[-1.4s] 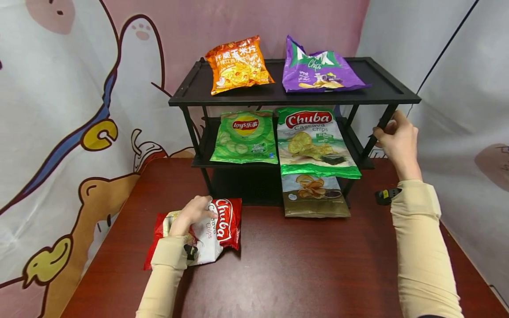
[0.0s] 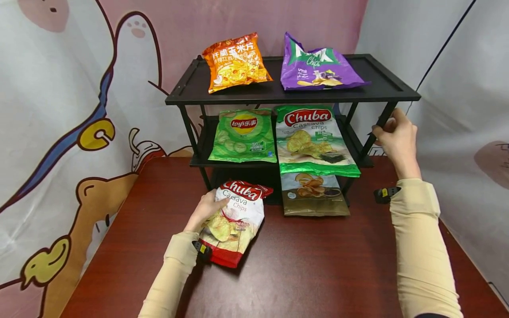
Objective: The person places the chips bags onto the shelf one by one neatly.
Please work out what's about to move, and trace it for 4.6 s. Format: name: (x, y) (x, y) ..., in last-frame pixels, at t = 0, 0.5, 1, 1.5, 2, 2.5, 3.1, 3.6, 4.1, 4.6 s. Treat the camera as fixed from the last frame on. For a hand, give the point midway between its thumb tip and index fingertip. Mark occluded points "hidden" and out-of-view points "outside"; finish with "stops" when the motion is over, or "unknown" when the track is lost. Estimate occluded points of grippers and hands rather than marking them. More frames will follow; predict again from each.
red and white Chuba cassava chips bag: (234, 220) (241, 208) (248, 206) (251, 207) (250, 197) (251, 190) (251, 183) (251, 180) stops
left hand: (230, 197) (231, 188) (235, 196) (248, 204) (247, 194) (266, 209) (266, 205) (267, 203) (262, 201) (260, 199)

